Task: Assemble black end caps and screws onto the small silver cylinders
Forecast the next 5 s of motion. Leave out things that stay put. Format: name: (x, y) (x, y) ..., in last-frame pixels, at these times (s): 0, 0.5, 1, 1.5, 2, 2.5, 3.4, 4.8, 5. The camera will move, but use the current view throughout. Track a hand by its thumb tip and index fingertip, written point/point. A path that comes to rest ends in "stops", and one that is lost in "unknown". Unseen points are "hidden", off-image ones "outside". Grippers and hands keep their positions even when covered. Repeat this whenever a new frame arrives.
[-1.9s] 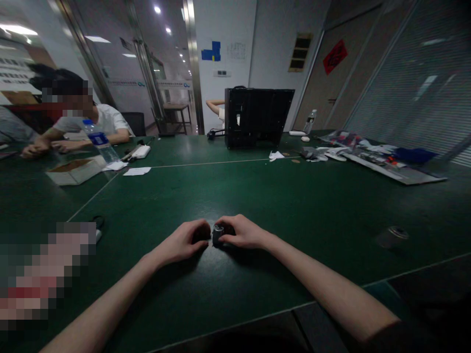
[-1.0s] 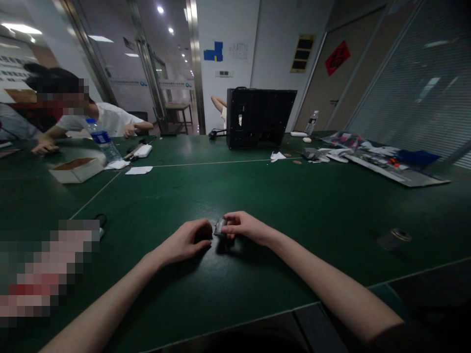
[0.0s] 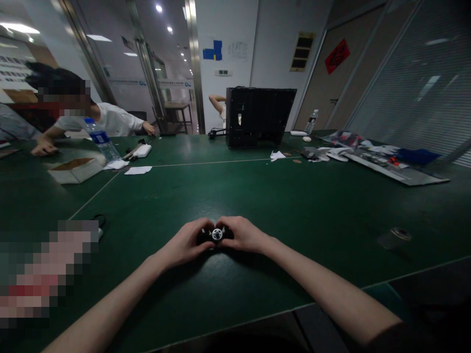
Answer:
right hand: (219, 247)/(216, 231) (219, 250)/(215, 231) (223, 246)/(215, 232) (223, 247)/(214, 232) (226, 243)/(215, 230) (223, 243)/(217, 232) (218, 247)/(219, 231) (223, 227)/(221, 225) (228, 236)/(223, 234)

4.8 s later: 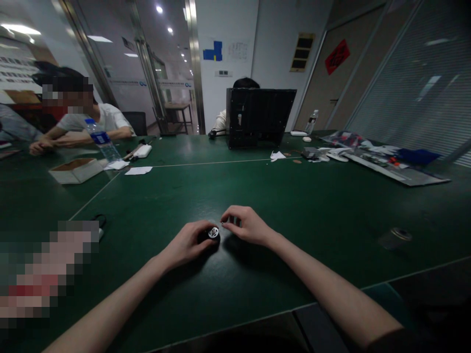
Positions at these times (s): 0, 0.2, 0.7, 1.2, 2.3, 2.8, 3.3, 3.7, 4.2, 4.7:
small silver cylinder: (213, 234) (212, 233) (212, 234) (213, 235) (361, 212) (363, 220) stops
left hand: (215, 241)/(222, 232) (214, 241)/(220, 232) (215, 242)/(219, 230) (214, 247)/(215, 229) stops
right hand: (224, 227)/(222, 226) (229, 236)/(223, 234) (231, 240)/(224, 236) (220, 243)/(210, 226) (362, 214)/(360, 210) (370, 224)/(370, 219) (328, 216)/(329, 202) (230, 241)/(225, 233) (221, 239)/(220, 238) (221, 233)/(221, 232)

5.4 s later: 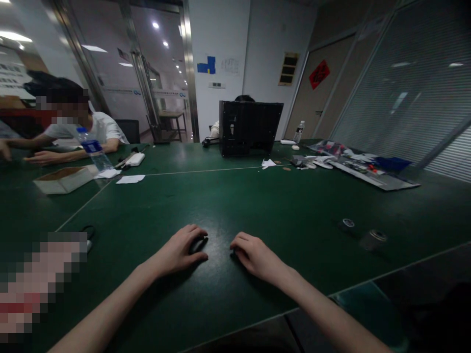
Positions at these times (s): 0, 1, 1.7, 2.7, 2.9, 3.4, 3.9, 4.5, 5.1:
larger silver cylinder: (373, 240) (373, 240) (373, 240) (373, 240) (373, 240) (373, 240) (373, 240) (369, 235) (215, 257)
right hand: (239, 252)/(230, 252) (361, 218)/(354, 216) (354, 220)/(347, 218) (356, 218)/(349, 216) (355, 219)/(349, 217) (354, 218)/(350, 217) (356, 223)/(349, 221) (365, 234)/(366, 233) (221, 269)/(208, 250)

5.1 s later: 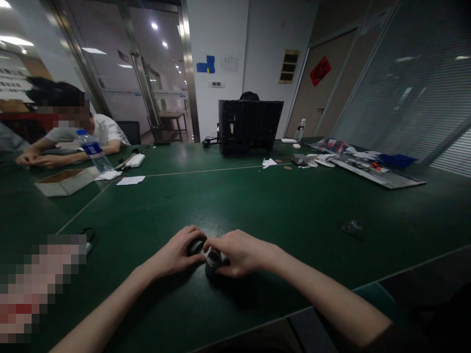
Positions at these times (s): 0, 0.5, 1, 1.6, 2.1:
left hand: (206, 256)/(207, 243) (200, 251)/(202, 249) (203, 250)/(204, 252) (203, 275)/(210, 258) (208, 269)/(209, 256)
right hand: (220, 272)/(207, 252) (213, 278)/(207, 256) (208, 281)/(205, 258) (207, 280)/(213, 258) (207, 274)/(211, 254)

